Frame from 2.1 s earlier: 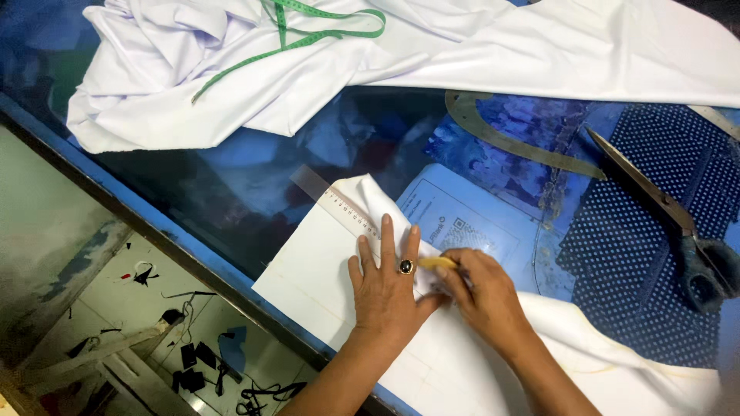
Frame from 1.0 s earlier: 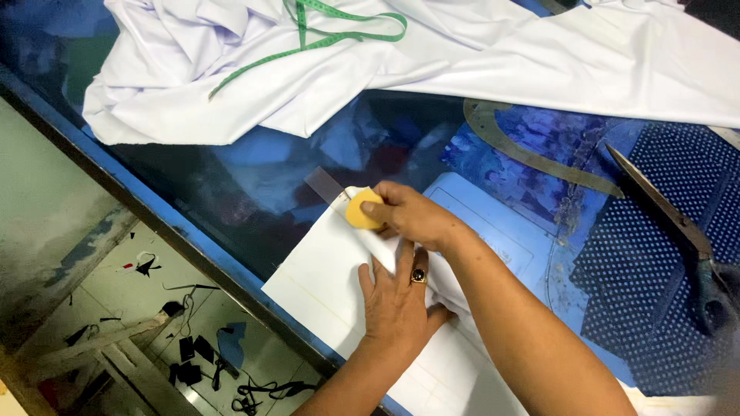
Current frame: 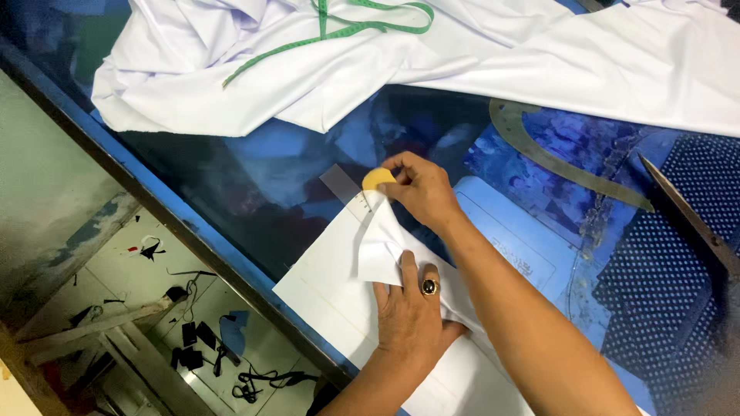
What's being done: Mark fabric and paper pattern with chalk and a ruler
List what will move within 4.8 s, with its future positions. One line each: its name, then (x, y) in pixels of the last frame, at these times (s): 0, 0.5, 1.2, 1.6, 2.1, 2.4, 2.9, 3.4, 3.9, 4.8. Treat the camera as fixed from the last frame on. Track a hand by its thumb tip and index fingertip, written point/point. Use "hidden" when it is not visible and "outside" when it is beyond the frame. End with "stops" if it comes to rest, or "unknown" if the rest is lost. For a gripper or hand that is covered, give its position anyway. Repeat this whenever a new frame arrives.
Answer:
yellow tailor's chalk: (378, 181) (491, 284) (566, 365) (570, 289) (625, 394) outside outside outside outside (602, 341)
long clear plastic ruler: (355, 198) (355, 198) (355, 198) (355, 198) (479, 322) (485, 320) (490, 339) (488, 335) (480, 336) (491, 352)
cut white fabric shirt panel: (465, 352) (475, 367) (473, 377) (473, 351) (484, 348) (484, 348) (484, 348) (484, 348) (484, 348) (494, 359)
left hand: (463, 322)/(427, 272) (464, 323)/(428, 266) (447, 318)/(428, 272) (499, 267)/(473, 207) (510, 406)/(512, 340) outside/(535, 371) outside/(537, 376) outside/(537, 376) (562, 399)/(530, 383) (563, 402)/(526, 372)
right hand: (381, 187)/(383, 174) (494, 294)/(488, 277) (580, 380)/(575, 359) (578, 290)/(570, 287) (639, 397)/(626, 395) outside outside outside outside (613, 348)/(610, 339)

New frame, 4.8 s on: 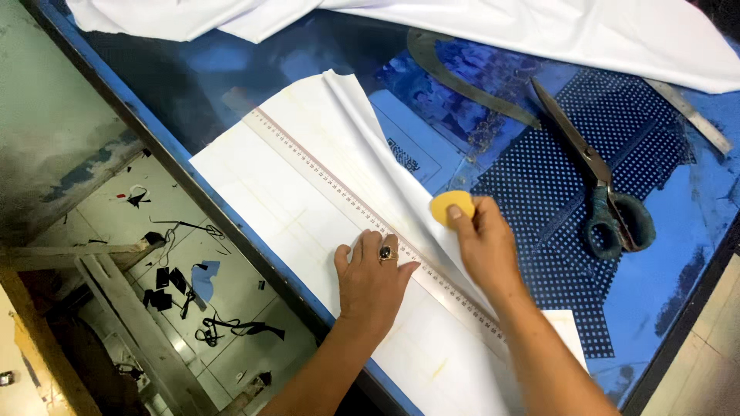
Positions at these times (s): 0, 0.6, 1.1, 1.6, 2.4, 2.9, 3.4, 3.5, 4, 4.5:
yellow tailor's chalk: (451, 208) (444, 217) (449, 222) (445, 229) (428, 211) (401, 208) (462, 260) (469, 267) (478, 261) (438, 237)
long clear plastic ruler: (365, 224) (363, 217) (349, 200) (349, 200) (349, 200) (349, 200) (349, 200) (349, 200) (349, 200) (389, 232)
cut white fabric shirt panel: (387, 254) (388, 251) (386, 252) (387, 252) (380, 268) (380, 270) (380, 273) (380, 273) (382, 274) (388, 269)
left hand: (416, 262)/(391, 240) (415, 270)/(391, 242) (413, 270)/(397, 234) (410, 271)/(399, 232) (394, 269)/(395, 247) (387, 264)/(394, 254) (392, 270)/(396, 252) (389, 268)/(396, 254) (421, 249)/(435, 195) (414, 259)/(373, 218)
right hand: (456, 210)/(460, 210) (448, 224)/(454, 217) (452, 219)/(453, 227) (449, 226)/(456, 243) (429, 213)/(431, 196) (406, 212)/(395, 193) (465, 265)/(449, 246) (472, 271)/(455, 251) (485, 255)/(475, 257) (444, 230)/(434, 230)

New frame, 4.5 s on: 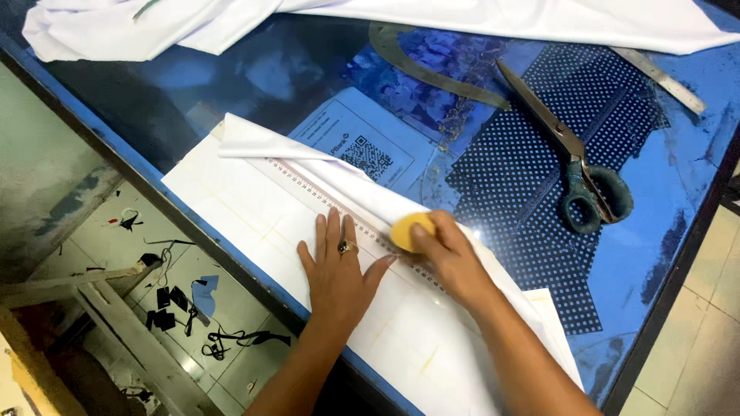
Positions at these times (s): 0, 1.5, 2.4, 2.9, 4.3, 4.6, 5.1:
yellow tailor's chalk: (412, 232) (412, 204) (436, 215) (428, 224) (432, 249) (458, 254) (538, 307)
long clear plastic ruler: (357, 233) (396, 251) (393, 251) (445, 279) stops
left hand: (391, 256)/(347, 219) (422, 275)/(383, 232) (414, 266)/(380, 218) (400, 270)/(387, 234) (386, 270)/(386, 236) (385, 266)/(384, 239) (436, 232)/(424, 223)
right hand: (416, 225)/(408, 225) (416, 194)/(412, 198) (434, 218)/(439, 216) (428, 223)/(431, 223) (438, 255)/(429, 234) (463, 259)/(457, 231) (538, 310)/(534, 303)

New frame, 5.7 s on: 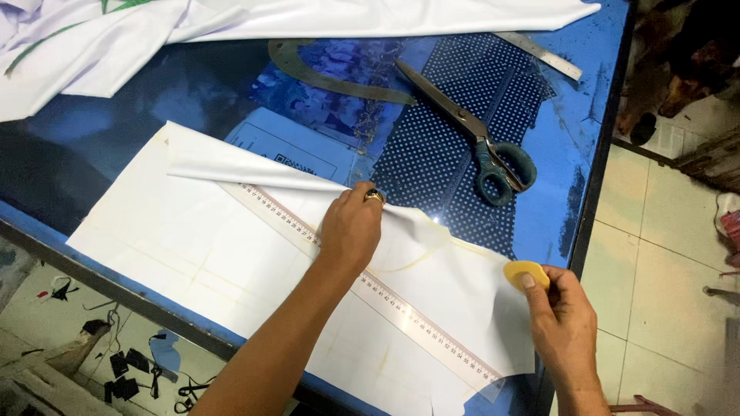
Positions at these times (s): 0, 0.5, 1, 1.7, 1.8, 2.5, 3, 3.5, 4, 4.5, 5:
yellow tailor's chalk: (526, 275) (432, 229) (474, 238) (486, 364) (479, 366) (669, 412) (418, 138) (387, 143) stops
long clear plastic ruler: (357, 281) (357, 281) (357, 281) (369, 314) (371, 316) (450, 355) (275, 114) (284, 101) stops
cut white fabric shirt panel: (318, 266) (316, 265) (316, 267) (328, 282) (328, 282) (324, 274) (308, 263) (311, 258) (310, 268) (294, 264) (298, 256)
left hand: (368, 207)/(374, 209) (390, 223)/(401, 197) (367, 301)/(347, 254) (387, 338)/(385, 308) (385, 343)/(384, 310) (239, 201)/(235, 198) (303, 187)/(288, 169) (329, 175)/(326, 175) (289, 200)/(292, 175) (169, 175)/(183, 164) (197, 147)/(185, 116)
right hand: (529, 278)/(533, 272) (435, 222)/(428, 219) (477, 237)/(472, 231) (487, 372)/(489, 360) (480, 373)/(479, 360) (604, 356)/(604, 353) (410, 129)/(422, 132) (383, 138)/(394, 138) (373, 156)/(382, 145) (293, 209)/(287, 179) (358, 249)/(358, 216)

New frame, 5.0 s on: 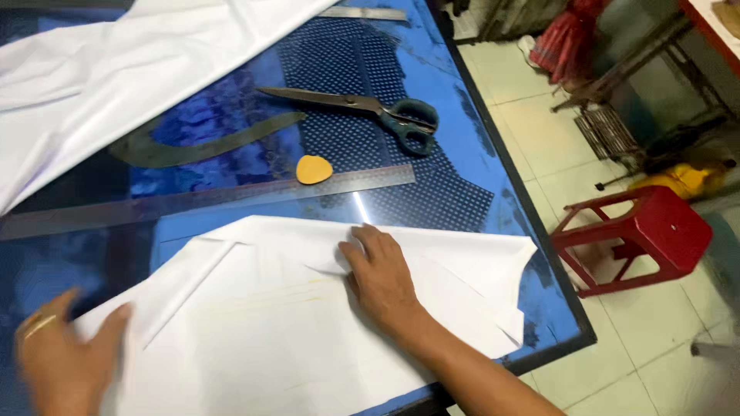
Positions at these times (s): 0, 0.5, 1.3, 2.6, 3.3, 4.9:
cut white fabric shirt panel: (312, 318) (300, 325) (224, 337) (214, 321) (218, 319) (212, 343)
left hand: (124, 308)/(79, 289) (102, 365)/(83, 375) (378, 269)/(378, 267) (371, 300)/(373, 274) (267, 346)/(265, 319) (98, 298)/(105, 264)
right hand: (363, 271)/(347, 245) (414, 229)/(407, 220) (407, 241)/(411, 244) unknown

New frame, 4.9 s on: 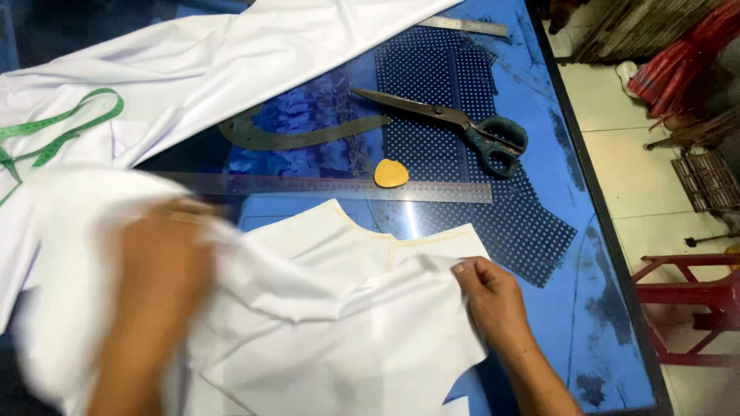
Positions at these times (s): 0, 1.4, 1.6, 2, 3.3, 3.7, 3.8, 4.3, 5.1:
cut white fabric shirt panel: (272, 318) (272, 320) (276, 323) (279, 321) (257, 337) (199, 340) (207, 336) (216, 316) (216, 348)
left hand: (191, 256)/(200, 228) (345, 395)/(327, 408) (315, 286)/(311, 280) (313, 264)/(311, 248) (154, 275)/(153, 264) (129, 227)/(126, 213) (189, 222)/(188, 212) (291, 263)/(285, 229) (294, 329)/(269, 281)
right hand: (457, 266)/(457, 286) (466, 296)/(469, 268) (471, 272)/(481, 251) (447, 257)/(460, 246) (460, 323)/(454, 301) (404, 338)/(418, 301) (413, 314)/(425, 286) (406, 322)/(443, 286) (424, 329)/(452, 286)

